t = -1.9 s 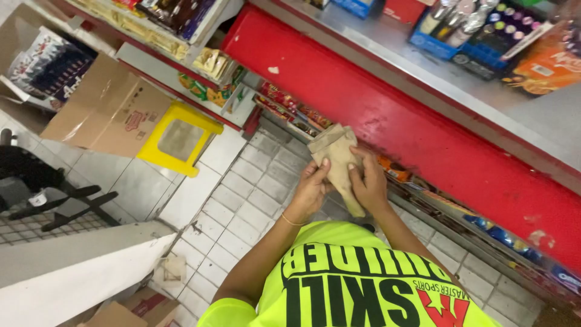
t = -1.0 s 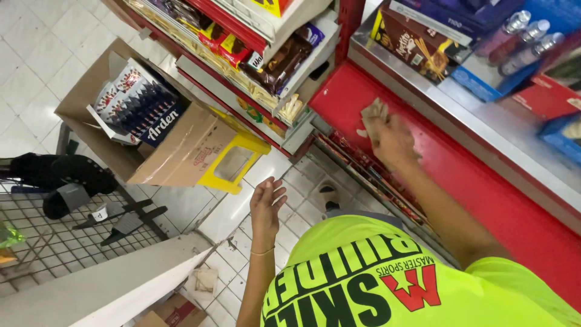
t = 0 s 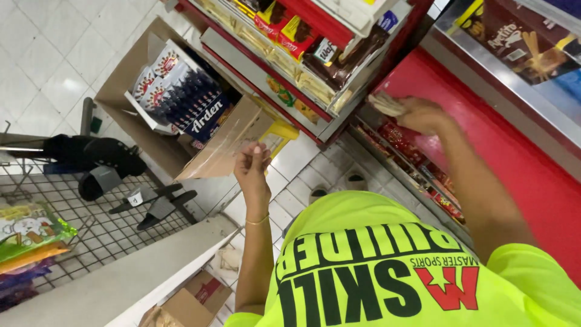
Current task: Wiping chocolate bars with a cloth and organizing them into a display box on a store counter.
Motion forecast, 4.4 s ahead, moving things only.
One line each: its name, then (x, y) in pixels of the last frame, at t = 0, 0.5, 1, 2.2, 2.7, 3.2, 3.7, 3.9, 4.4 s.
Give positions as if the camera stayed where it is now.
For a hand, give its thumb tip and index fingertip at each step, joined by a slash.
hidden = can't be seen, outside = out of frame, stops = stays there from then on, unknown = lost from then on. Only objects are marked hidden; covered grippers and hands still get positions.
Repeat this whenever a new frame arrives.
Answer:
beige cloth: (386, 104) (456, 140) (471, 186) (470, 196) (548, 252) outside outside outside outside
Arden display box: (195, 107) (197, 96) (202, 87) (223, 125) (530, 185) (560, 234) (572, 242) (578, 242) (564, 245)
left hand: (258, 147)/(256, 144) (181, 110)/(170, 107) (200, 114)/(168, 93) (190, 171)/(163, 115) (488, 196)/(511, 142) (519, 231)/(556, 187) (531, 230)/(568, 203) (530, 232)/(572, 202) outside
right hand: (396, 122)/(396, 104) (453, 151)/(458, 136) (462, 190)/(478, 182) (456, 192)/(496, 184) (543, 261)/(560, 250) outside outside outside (547, 271)/outside

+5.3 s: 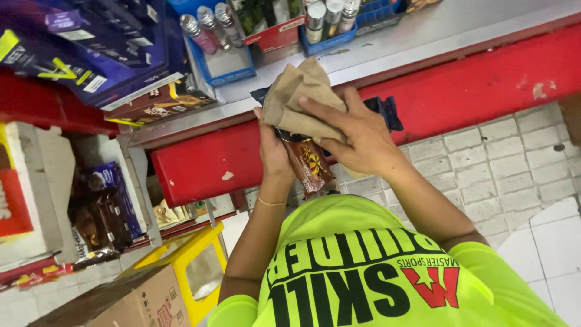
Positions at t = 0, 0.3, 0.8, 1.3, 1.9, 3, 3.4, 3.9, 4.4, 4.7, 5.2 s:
beige cloth: (304, 104) (278, 169) (246, 170) (250, 152) (371, 192) (412, 142) (450, 145) (303, 147) (306, 163) (255, 166) (263, 135)
Arden chocolate bar: (300, 150) (232, 152) (225, 169) (215, 154) (281, 138) (265, 150) stops
Arden chocolate bar: hidden hidden hidden hidden hidden (360, 116) (377, 86) (270, 138) (221, 153) (231, 169) (236, 174)
left hand: (256, 113)/(274, 104) (189, 141)/(222, 123) (188, 151)/(213, 140) (184, 133)/(193, 131) (300, 135)/(298, 120) (373, 132)/(356, 98) (401, 104)/(377, 58) (235, 119)/(259, 96) (180, 136)/(215, 128) (208, 139)/(225, 134) (224, 160)/(241, 164)
right hand: (317, 144)/(304, 105) (310, 193)/(279, 181) (274, 177)/(248, 177) (248, 164)/(236, 138) (365, 209)/(368, 184) (410, 145)/(420, 129) (442, 151)/(463, 129) (318, 183)/(298, 158) (301, 181)/(301, 155) (251, 188)/(250, 165) (263, 160)/(257, 138)

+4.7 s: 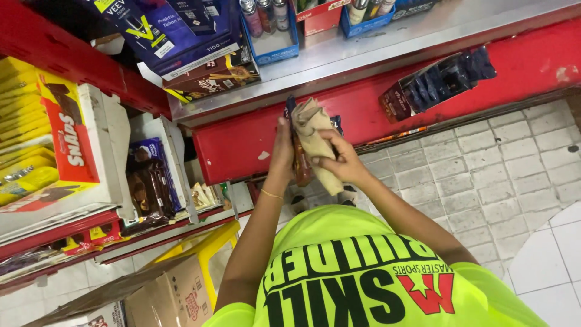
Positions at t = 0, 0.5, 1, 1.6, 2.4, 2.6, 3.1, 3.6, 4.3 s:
beige cloth: (316, 144) (322, 115) (350, 168) (441, 144) (505, 138) (476, 124) (340, 106) (326, 139) (290, 158)
Arden chocolate bar: (298, 144) (289, 157) (321, 112) (333, 120) (323, 123) stops
Arden chocolate bar: hidden hidden hidden hidden (438, 83) (438, 55) (315, 94) (268, 135) (248, 132)
left hand: (284, 110)/(287, 114) (278, 144)/(292, 148) (332, 126)/(324, 98) (355, 138)/(350, 110) (441, 101)/(426, 73) (435, 50)/(419, 26) (284, 71)/(298, 56) (240, 110)/(256, 100) (227, 108)/(231, 105)
right hand: (311, 165)/(312, 142) (321, 141)/(318, 117) (355, 191)/(348, 174) (437, 150)/(453, 126) (511, 142)/(515, 112) (468, 136)/(505, 97) (353, 136)/(335, 109) (324, 162)/(316, 141) (307, 172)/(290, 163)

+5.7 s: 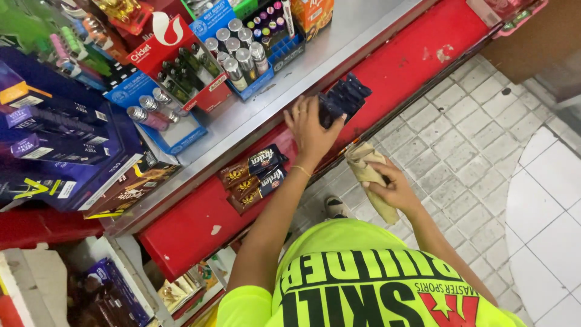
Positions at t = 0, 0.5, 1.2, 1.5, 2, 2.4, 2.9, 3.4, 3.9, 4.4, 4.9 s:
beige cloth: (370, 177) (266, 131) (254, 197) (229, 179) (253, 225) (312, 207) (341, 189) (380, 154) (343, 116) (279, 207) (253, 207)
Arden chocolate bar: (325, 111) (272, 159) (207, 223) (219, 224) (200, 222) (239, 178) (238, 162) (243, 162) stops
Arden chocolate bar: hidden hidden hidden hidden hidden hidden hidden (327, 111) (294, 126) (203, 202) (223, 215)
left hand: (345, 120)/(320, 96) (236, 142)/(251, 127) (170, 220)/(181, 201) (201, 211)/(197, 196) (162, 224)/(167, 221) (216, 188)/(215, 192) (251, 163)/(245, 166) (344, 121)/(317, 98) (279, 118)/(283, 103) (162, 205)/(179, 187) (202, 198)/(208, 196)
right hand: (365, 186)/(362, 167) (278, 153)/(257, 132) (263, 214)/(245, 202) (237, 194)/(219, 179) (270, 235)/(249, 231) (315, 222)/(303, 205) (338, 196)/(337, 180) (389, 151)/(369, 129) (337, 132)/(334, 98) (298, 218)/(277, 216) (248, 211)/(234, 193)

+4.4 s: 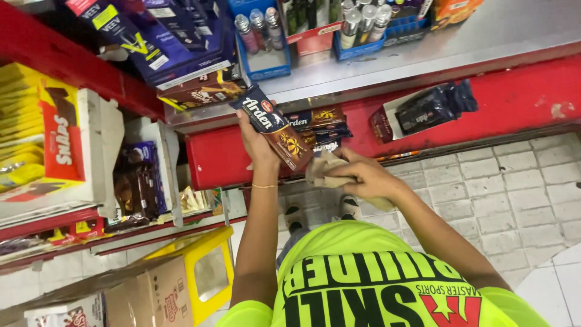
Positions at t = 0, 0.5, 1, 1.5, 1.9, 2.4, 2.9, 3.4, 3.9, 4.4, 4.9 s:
beige cloth: (331, 171) (308, 158) (342, 190) (367, 193) (439, 177) (466, 188) (391, 84) (308, 176) (288, 145) (319, 189) (362, 198)
Arden chocolate bar: (273, 128) (281, 150) (275, 141) (308, 117) (307, 118) (307, 118) (307, 118) (307, 118) (307, 118) (307, 118) hidden
Arden chocolate bar: hidden hidden hidden hidden hidden (435, 95) (367, 117) (230, 134) (264, 148) (260, 144) (302, 118)
left hand: (239, 111)/(258, 104) (270, 125)/(274, 127) (251, 141)/(261, 143) (285, 130)/(286, 133) (389, 121)/(387, 116) (444, 113)/(436, 71) (352, 79)/(368, 69) (191, 119)/(214, 106) (246, 127)/(251, 125) (237, 140)/(244, 141) (295, 127)/(297, 128)
right hand: (343, 189)/(326, 177) (302, 159)/(298, 137) (335, 192)/(332, 177) (362, 190)/(366, 175) (461, 171)/(447, 146) (495, 185)/(474, 158) (377, 109)/(381, 77) (320, 195)/(304, 182) (278, 154)/(276, 131) (313, 201)/(307, 186) (352, 200)/(352, 184)

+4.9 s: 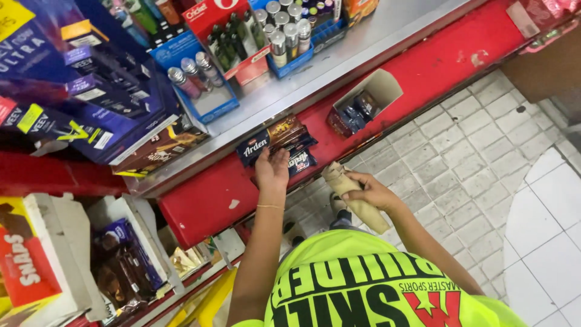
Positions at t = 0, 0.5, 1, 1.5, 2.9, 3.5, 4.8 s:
beige cloth: (354, 195) (417, 166) (445, 146) (345, 125) (332, 171) (378, 159) (414, 133)
Arden chocolate bar: hidden (363, 111) (361, 99) (323, 132) (273, 138) (268, 138) (268, 138)
left hand: (266, 151)/(268, 150) (375, 114)/(359, 110) (369, 97)/(361, 98) (300, 137)/(305, 137) (245, 153)/(242, 159) (303, 141)/(303, 143) (382, 94)/(375, 102)
right hand: (345, 201)/(340, 185) (422, 159)/(413, 133) (459, 131)/(438, 121) (339, 143)/(334, 119) (328, 162)/(325, 146) (380, 150)/(370, 126) (414, 122)/(418, 107)

